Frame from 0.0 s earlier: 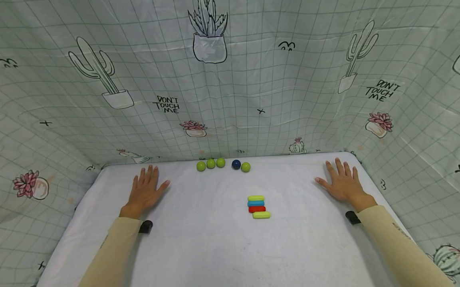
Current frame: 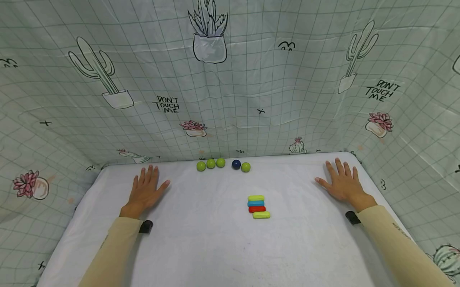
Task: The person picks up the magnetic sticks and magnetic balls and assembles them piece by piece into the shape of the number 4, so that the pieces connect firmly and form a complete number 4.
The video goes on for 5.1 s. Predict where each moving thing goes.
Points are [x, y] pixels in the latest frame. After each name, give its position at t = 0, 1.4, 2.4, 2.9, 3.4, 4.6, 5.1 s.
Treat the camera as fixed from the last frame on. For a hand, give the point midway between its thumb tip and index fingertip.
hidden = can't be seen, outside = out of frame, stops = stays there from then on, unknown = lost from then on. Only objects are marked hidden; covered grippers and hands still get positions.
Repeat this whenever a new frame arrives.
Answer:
green magnetic ball: [201, 167] [201, 167] [201, 167] [202, 166] [203, 169] [212, 188] [216, 192]
yellow-green magnetic stick: [256, 199] [256, 199] [256, 199] [253, 196] [253, 197] [239, 191] [234, 193]

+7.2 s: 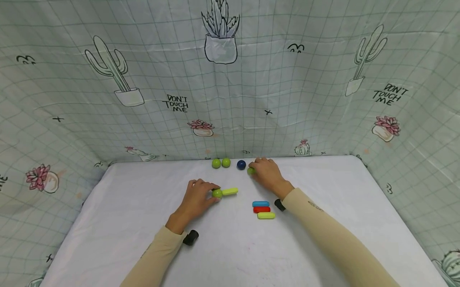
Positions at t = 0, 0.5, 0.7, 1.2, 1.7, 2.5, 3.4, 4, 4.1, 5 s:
green magnetic ball: [217, 194] [216, 192] [215, 192] [216, 193] [214, 194] [210, 192] [208, 190] [214, 189] stops
green magnetic ball: [251, 171] [250, 178] [248, 182] [244, 189] [240, 194] [226, 208] [220, 211] stops
yellow-green magnetic stick: [230, 191] [228, 191] [228, 190] [229, 191] [227, 194] [217, 199] stops
light blue magnetic stick: [261, 204] [261, 204] [261, 204] [261, 204] [261, 204] [261, 204] [261, 204] [258, 201] [258, 200] [231, 210]
left hand: [222, 193] [220, 193] [220, 193] [221, 193] [220, 194] [214, 192] [225, 209] stops
right hand: [253, 170] [251, 177] [249, 182] [244, 189] [241, 194] [229, 208] [255, 198] [260, 200] [260, 200] [234, 209]

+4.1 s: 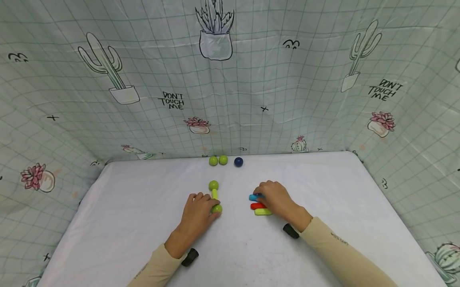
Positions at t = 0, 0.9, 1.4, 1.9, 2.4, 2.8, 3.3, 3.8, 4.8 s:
dark blue magnetic ball: [238, 162] [238, 162] [238, 162] [238, 162] [237, 162] [238, 166] [236, 179] [236, 197] [234, 208]
light blue magnetic stick: [254, 197] [228, 207] [224, 209] [221, 207] stops
left hand: [221, 208] [220, 208] [219, 208] [213, 208] stops
right hand: [257, 197] [231, 206] [227, 207] [237, 179] [240, 166] [240, 166] [236, 180] [236, 198] [234, 208]

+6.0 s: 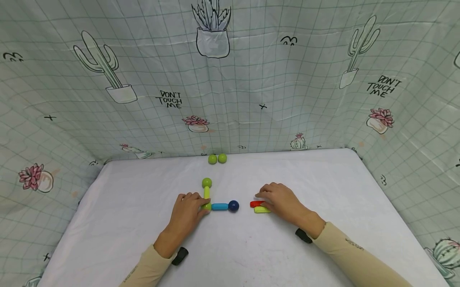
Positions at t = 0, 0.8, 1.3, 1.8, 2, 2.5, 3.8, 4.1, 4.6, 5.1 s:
red magnetic stick: [257, 203] [255, 203] [255, 203] [253, 199] [251, 195] [244, 189] [236, 190] stops
right hand: [261, 200] [259, 202] [259, 203] [257, 200] [254, 195] [245, 189] [236, 187] stops

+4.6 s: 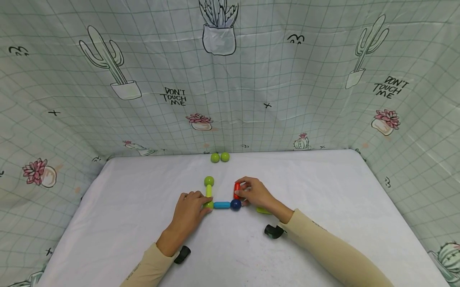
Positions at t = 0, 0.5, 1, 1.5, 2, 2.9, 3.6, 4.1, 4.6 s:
green magnetic ball: [225, 157] [225, 157] [225, 157] [225, 157] [225, 157] [225, 157] [225, 159] [233, 168] [238, 178]
left hand: [214, 204] [214, 205] [231, 203] [239, 203] stops
right hand: [238, 187] [237, 188] [237, 188] [238, 186] [236, 167] [228, 155] [228, 157] [235, 166] [240, 177]

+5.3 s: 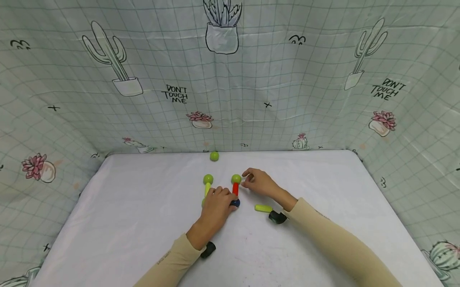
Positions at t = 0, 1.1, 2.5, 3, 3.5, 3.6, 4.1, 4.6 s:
yellow-green magnetic stick: [263, 208] [262, 208] [237, 217] stops
right hand: [244, 181] [260, 208] [241, 207] [240, 205] [242, 184] [240, 179] [224, 166] [218, 156]

